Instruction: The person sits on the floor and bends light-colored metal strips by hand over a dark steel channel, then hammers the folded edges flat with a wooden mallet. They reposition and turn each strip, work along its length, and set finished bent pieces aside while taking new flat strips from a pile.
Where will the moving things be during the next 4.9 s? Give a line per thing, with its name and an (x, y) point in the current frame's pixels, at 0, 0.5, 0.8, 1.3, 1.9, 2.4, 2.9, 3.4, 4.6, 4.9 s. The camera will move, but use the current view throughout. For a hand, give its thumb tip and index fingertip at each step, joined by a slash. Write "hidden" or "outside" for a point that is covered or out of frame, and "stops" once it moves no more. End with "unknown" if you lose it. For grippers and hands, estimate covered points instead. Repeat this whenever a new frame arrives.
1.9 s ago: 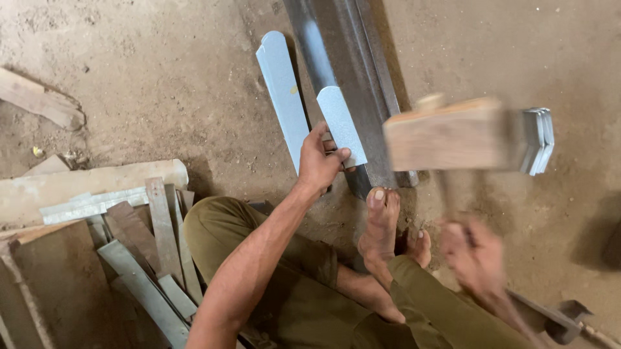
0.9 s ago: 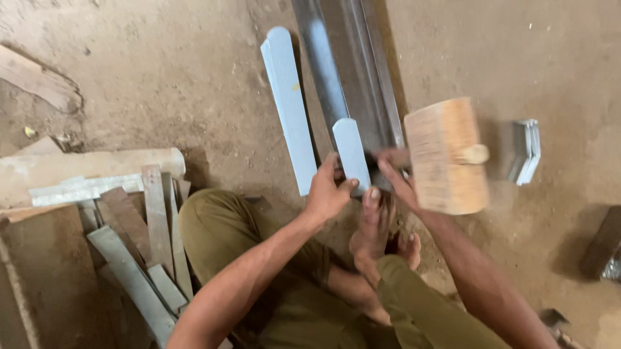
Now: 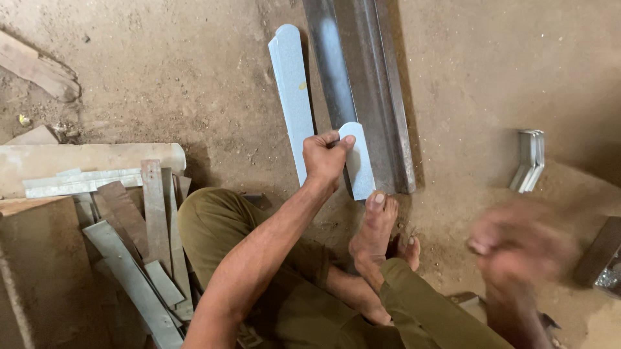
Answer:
wooden mallet: (597, 199) (574, 256) (573, 282) (590, 162) (476, 112) (428, 128) (567, 258) (449, 140) (471, 144) (471, 144)
short round-ended metal strip: (358, 161) (358, 160) (358, 162) (357, 161) (357, 162) (348, 134) (350, 135) (350, 134) (362, 160) (315, 123)
left hand: (351, 138)/(350, 136) (352, 137)/(350, 139) (352, 138)/(352, 139) (352, 136)/(351, 137) (355, 155)/(353, 156) (352, 148)/(348, 142) (353, 148)/(350, 141) (353, 147)/(349, 142) (365, 164)/(363, 150) (327, 138)/(316, 127)
right hand: (497, 217)/(470, 208) (456, 226)/(436, 213) (509, 262)/(472, 243) (473, 215)/(451, 213) (449, 176)/(434, 198) (423, 189)/(428, 199) (488, 227)/(459, 226) (444, 212)/(439, 212) (371, 177)/(366, 157) (423, 177)/(447, 163)

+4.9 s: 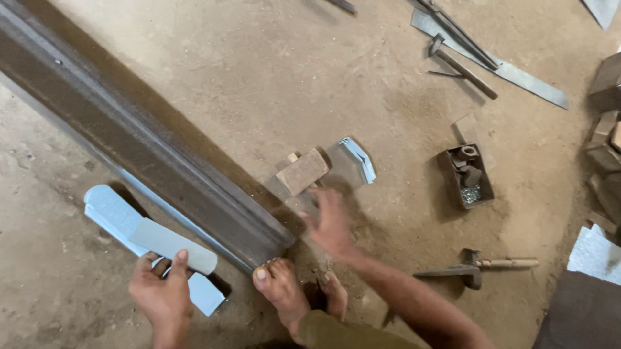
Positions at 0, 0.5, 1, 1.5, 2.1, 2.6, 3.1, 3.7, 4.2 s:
wooden mallet: (306, 177) (295, 212) (303, 209) (329, 196) (285, 161) (409, 224) (312, 183) (300, 156) (258, 191)
short round-ended metal strip: (174, 245) (205, 237) (209, 234) (229, 251) (235, 248) stops
left hand: (193, 250)/(179, 247) (211, 241)/(206, 236) (215, 237)/(210, 235) (234, 255)/(229, 257) (213, 236)/(216, 237) stops
right hand: (299, 220)/(309, 197) (327, 259)/(329, 258) (339, 250)/(341, 252) (290, 227)/(288, 230) (314, 228)/(309, 231) (374, 222)/(351, 224) (344, 234)/(344, 240) (320, 224)/(319, 237) (290, 231)/(298, 239)

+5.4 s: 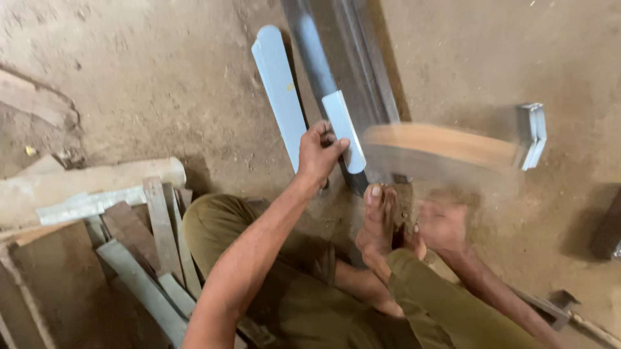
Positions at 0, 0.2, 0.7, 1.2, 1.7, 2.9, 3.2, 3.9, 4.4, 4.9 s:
wooden mallet: (441, 160) (592, 183) (429, 115) (429, 115) (441, 123) (418, 143) outside (547, 172) (466, 135) (611, 252)
short round-ended metal strip: (344, 132) (345, 131) (399, 175) (373, 137) (342, 98) (359, 142) (356, 139) stops
left hand: (346, 139)/(343, 133) (347, 138)/(343, 132) (393, 189)/(392, 188) (360, 125)/(358, 113) (340, 91)/(333, 83) (358, 138)/(347, 136) (357, 143)/(348, 139) (358, 136)/(347, 133) (352, 96)/(343, 100) (348, 98)/(338, 99)
right hand: (470, 207)/(449, 199) (458, 197)/(449, 208) (420, 185)/(407, 170) (380, 143)/(385, 127) (455, 192)/(465, 181) (431, 211)/(434, 209) (442, 200)/(438, 202) (439, 188)/(439, 189) (461, 213)/(460, 215) (450, 214)/(446, 204)

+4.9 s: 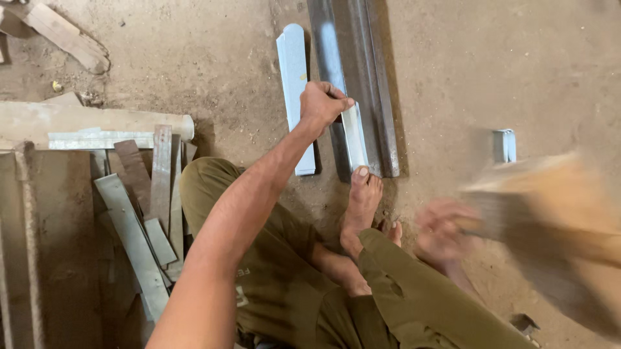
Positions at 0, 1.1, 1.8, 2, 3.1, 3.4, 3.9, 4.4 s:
wooden mallet: (553, 233) (553, 219) (426, 166) (426, 166) (464, 140) (399, 115) (533, 131) (555, 218)
short round-ended metal strip: (355, 136) (352, 120) (367, 161) (366, 155) (321, 131) (327, 132) stops
left hand: (352, 100)/(343, 100) (351, 106)/(342, 107) (362, 159)/(364, 151) (364, 149)/(366, 142) (327, 128)/(334, 124) (333, 129)/(345, 119) stops
right hand: (426, 205)/(425, 200) (442, 213)/(437, 206) (366, 167)/(362, 151) (362, 156)/(362, 140) (435, 202)/(428, 198) (408, 182)/(394, 183) (463, 207)/(451, 196) (441, 208)/(444, 193)

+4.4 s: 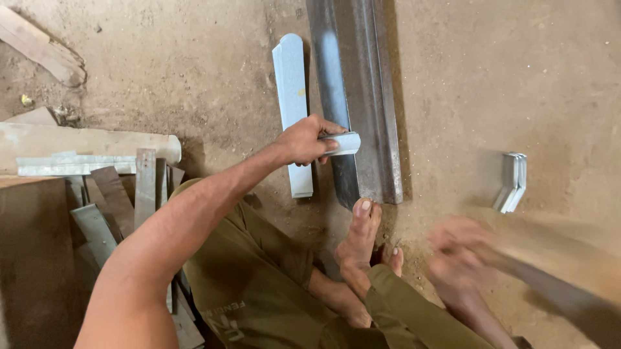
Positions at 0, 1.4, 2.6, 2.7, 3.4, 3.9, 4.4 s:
wooden mallet: (577, 281) (405, 130) (465, 146) (465, 146) (389, 145) (415, 183) (404, 87)
short round-ended metal strip: (328, 145) (331, 138) (354, 140) (355, 139) (348, 136) (350, 135) (360, 130)
left hand: (333, 146)/(344, 133) (335, 138)/(347, 128) (336, 142)/(339, 130) (336, 141)/(339, 129) (337, 138)/(340, 129) (338, 138)/(341, 126) (338, 132)/(340, 124)
right hand: (447, 242)/(451, 226) (411, 190)/(403, 203) (402, 131)/(398, 129) (426, 142)/(429, 135) (402, 217)/(408, 210) (404, 215)/(406, 211) (417, 188)/(420, 197)

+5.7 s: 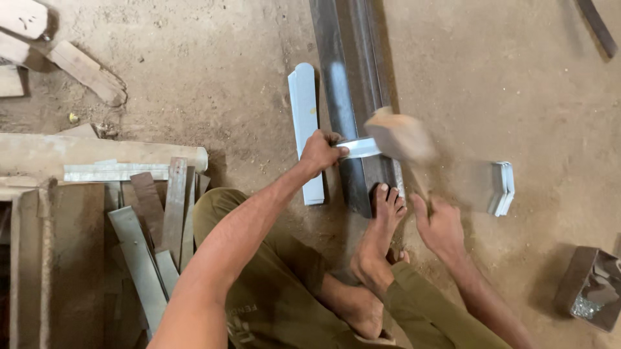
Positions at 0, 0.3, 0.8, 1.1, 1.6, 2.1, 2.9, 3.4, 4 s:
wooden mallet: (401, 142) (563, 116) (539, 108) (429, 123) (381, 150) (381, 151) (414, 145) stops
short round-ended metal strip: (362, 148) (367, 147) (365, 146) (360, 147) (342, 153) (345, 153) (378, 199) (507, 187) (508, 189)
left hand: (349, 147)/(346, 139) (349, 149)/(347, 144) (352, 147)/(347, 147) (348, 148)/(344, 147) (319, 160)/(314, 155) (326, 158)/(308, 163) (362, 207)/(361, 212) (319, 154)/(320, 153) (301, 126)/(274, 104)
right hand: (421, 198)/(430, 211) (495, 228)/(480, 228) (470, 193)/(454, 210) (430, 184)/(422, 206) (390, 207)/(388, 221) (407, 213)/(405, 223) (390, 212)/(405, 190) (491, 199)/(505, 190) (425, 206)/(438, 194)

